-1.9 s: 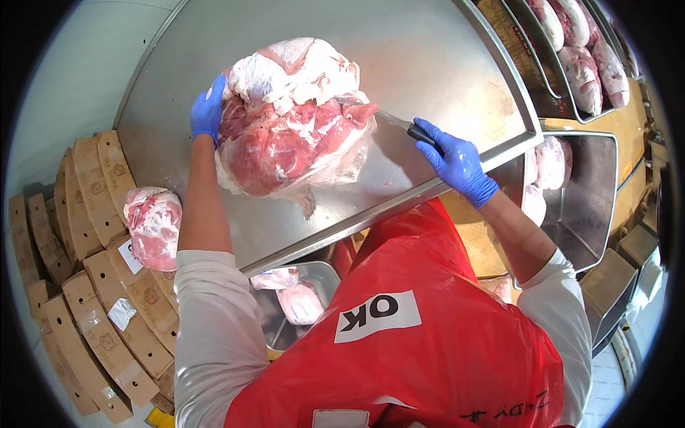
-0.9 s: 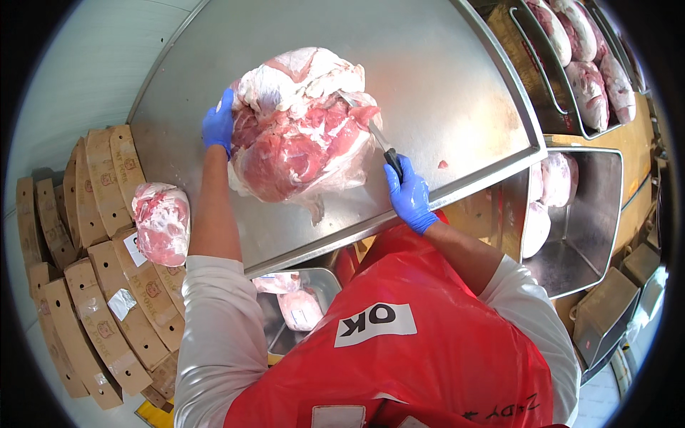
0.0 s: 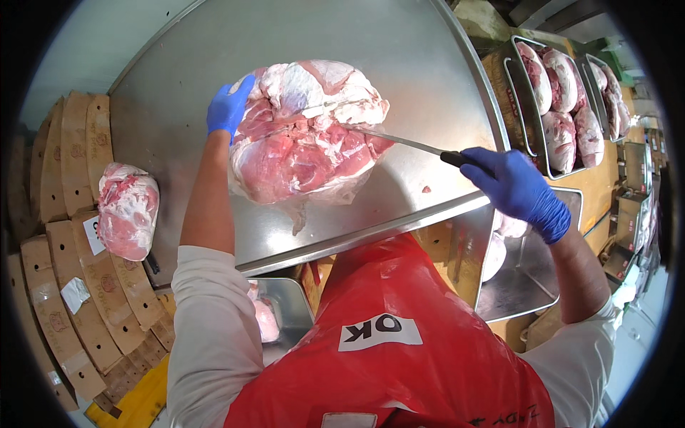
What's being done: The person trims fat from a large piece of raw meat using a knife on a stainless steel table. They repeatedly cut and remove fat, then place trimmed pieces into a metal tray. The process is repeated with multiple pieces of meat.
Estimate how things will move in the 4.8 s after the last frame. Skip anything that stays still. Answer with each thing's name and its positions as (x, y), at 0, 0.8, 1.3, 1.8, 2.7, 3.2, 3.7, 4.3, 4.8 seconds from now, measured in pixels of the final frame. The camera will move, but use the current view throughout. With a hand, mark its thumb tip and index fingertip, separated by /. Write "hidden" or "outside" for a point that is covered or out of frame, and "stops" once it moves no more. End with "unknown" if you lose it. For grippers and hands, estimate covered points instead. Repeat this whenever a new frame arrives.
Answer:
black-handled knife: (437, 152) (419, 172) (403, 186) (403, 189) (410, 169) (451, 175) (444, 142) stops
left hand: (250, 78)/(240, 88) (253, 76)/(235, 87) (244, 77)/(233, 92) (235, 84)/(223, 102) (239, 84)/(230, 104) (232, 88)/(226, 108) (223, 91)/(222, 109) stops
right hand: (469, 170)/(469, 162) (434, 196)/(443, 180) (404, 207)/(412, 193) (400, 205)/(398, 195) (413, 187)/(420, 183) (451, 194)/(462, 187) (364, 124)/(369, 130) (373, 135)/(372, 143) (368, 135)/(363, 134)

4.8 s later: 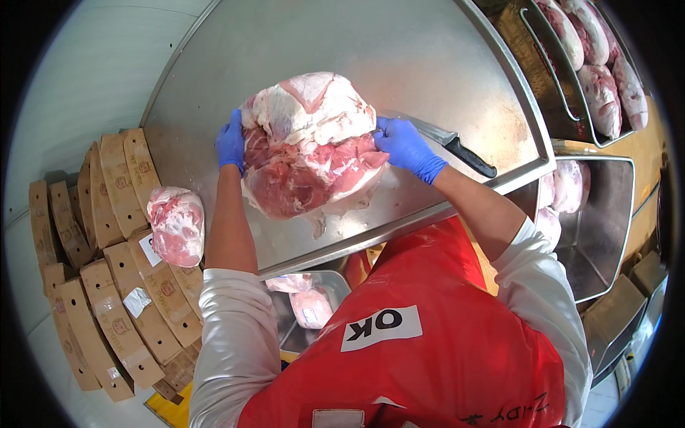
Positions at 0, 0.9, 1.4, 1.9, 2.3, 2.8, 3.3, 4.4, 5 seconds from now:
clear plastic wrap: (342, 204) (343, 204) (347, 209) (347, 211) (347, 212) (346, 211) (349, 210) (371, 208) (367, 199)
left hand: (234, 111)/(242, 124) (255, 101)/(231, 99) (361, 139)/(339, 103) (351, 141)/(335, 107) (352, 139)/(333, 109) (352, 139)/(332, 108) (352, 139)/(333, 109) (346, 126)/(330, 102) (348, 125)/(331, 101)
right hand: (375, 135)/(373, 132) (382, 137)/(377, 143) (377, 152)/(374, 158) (374, 162)/(372, 164) (365, 165)/(358, 157) (361, 169)/(357, 167) (361, 171)/(358, 169) (407, 135)/(416, 125) (367, 137)/(373, 144)

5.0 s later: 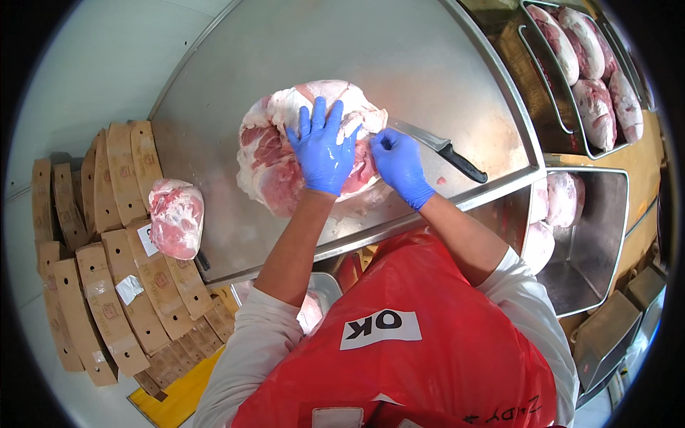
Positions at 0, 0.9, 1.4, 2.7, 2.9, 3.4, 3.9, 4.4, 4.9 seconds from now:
clear plastic wrap: (366, 201) (370, 195) (366, 204) (279, 197) (269, 185) (272, 166) (247, 200) (198, 277) (318, 379)
left hand: (354, 129)/(340, 106) (349, 129)/(342, 107) (350, 135)/(329, 109) (269, 212)/(274, 210) (261, 185)/(246, 179) (284, 170)/(261, 164) (229, 211)/(238, 200) (189, 295)/(188, 288) (318, 387)/(316, 385)
right hand: (371, 142)/(375, 148) (384, 143)/(381, 150) (400, 189)/(397, 170) (468, 197)/(467, 182) (472, 211)/(472, 196) (493, 250)/(499, 240) (488, 246)/(494, 242) (473, 200)/(474, 192) (331, 225)/(328, 219)

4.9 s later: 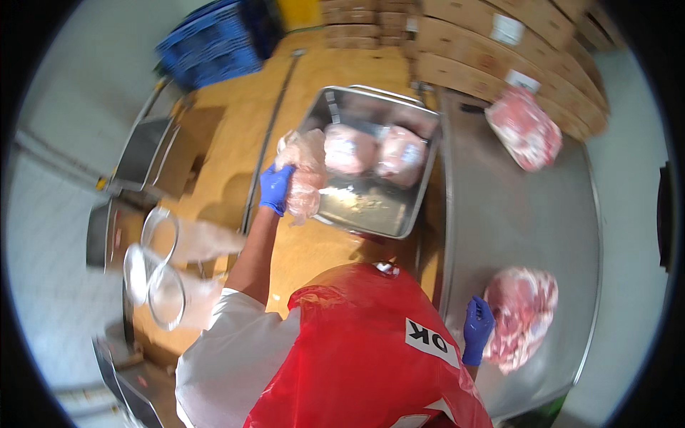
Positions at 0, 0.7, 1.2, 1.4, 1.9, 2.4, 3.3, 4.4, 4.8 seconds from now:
large piece of raw pork: (520, 316) (520, 316) (520, 316) (520, 316) (520, 316) (520, 316) (499, 302) (495, 308) (498, 301)
black-handled knife: (460, 381) (460, 381) (460, 381) (460, 381) (460, 381) (456, 381) (452, 399) (488, 394) (465, 375)
clear plastic wrap: (303, 171) (169, 272) (135, 239) hidden hidden hidden hidden hidden hidden
left hand: (293, 167)/(292, 162) (155, 267)/(159, 264) (124, 240)/(134, 235) (151, 200)/(158, 209) (357, 177)/(358, 164) (464, 272)/(481, 252) (544, 297)/(555, 275) (544, 297)/(544, 275) (545, 285)/(543, 262)
right hand: (471, 302)/(473, 298) (406, 250)/(406, 246) (374, 252)/(378, 250) (376, 278)/(381, 277) (374, 349)/(377, 350) (429, 383)/(437, 387) (423, 405)/(434, 404) (469, 404)/(474, 398) (442, 376)/(455, 378)

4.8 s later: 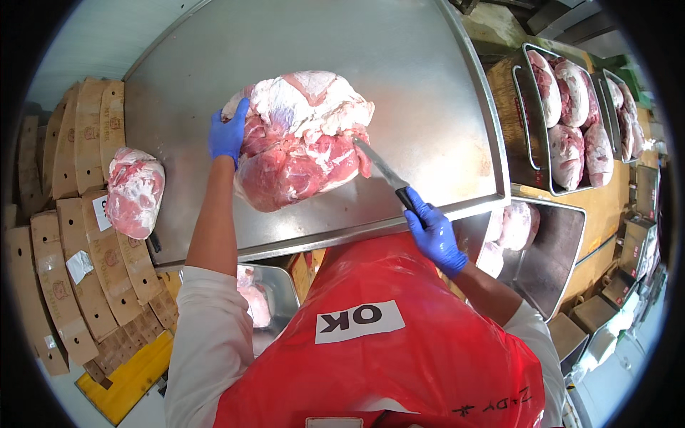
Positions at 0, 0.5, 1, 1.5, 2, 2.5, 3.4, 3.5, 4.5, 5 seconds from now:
large piece of raw pork: (301, 139) (308, 143) (312, 146) (301, 145) (309, 146) (313, 149) (289, 147) (298, 143) (295, 152) (281, 147)
black-handled knife: (398, 188) (429, 205) (427, 162) (402, 196) (436, 203) (402, 170) (401, 184) (399, 176) (435, 165) (398, 179)
left hand: (247, 101)/(230, 109) (254, 103)/(240, 109) (259, 101)/(245, 104) (249, 102)/(234, 107) (258, 98)/(244, 100) (261, 103)/(247, 106) (235, 119)/(226, 130) (235, 123)/(230, 136) (241, 111)/(234, 119) (225, 126)/(224, 133)
right hand: (407, 215)/(409, 189) (443, 226)/(438, 203) (453, 178)/(440, 162) (408, 222)/(408, 199) (459, 226)/(449, 204) (438, 189)/(432, 180) (405, 206)/(410, 179) (400, 202)/(406, 176) (442, 186)/(436, 168) (397, 203)/(401, 180)

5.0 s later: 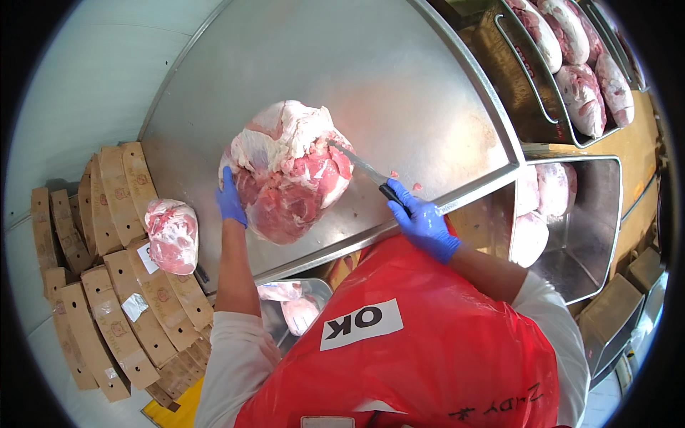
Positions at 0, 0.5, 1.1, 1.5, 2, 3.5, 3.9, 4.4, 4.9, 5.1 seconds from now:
large piece of raw pork: (287, 170) (295, 172) (302, 175) (297, 168) (297, 167) (297, 158) stops
black-handled knife: (382, 183) (393, 189) (400, 161) (375, 177) (451, 136) (447, 132) stops
thin strip of clear plastic: hidden hidden hidden hidden hidden (351, 188) (319, 214) hidden hidden hidden
left hand: (228, 168)/(233, 172) (232, 169)/(234, 178) (236, 175)/(232, 170) (234, 183)/(228, 183) (234, 172)/(229, 168) (353, 199)/(341, 175) (275, 220)/(282, 217) (248, 258)/(253, 255) (305, 339)/(308, 337) (349, 371)/(352, 370)
right hand: (392, 205)/(393, 180) (411, 200)/(399, 195) (414, 177)/(415, 156) (384, 195)/(386, 175) (455, 153)/(463, 129) (358, 183)/(362, 190) (360, 197)/(359, 199) (420, 172)/(422, 173) (374, 206)/(382, 204) (354, 239)/(358, 233)

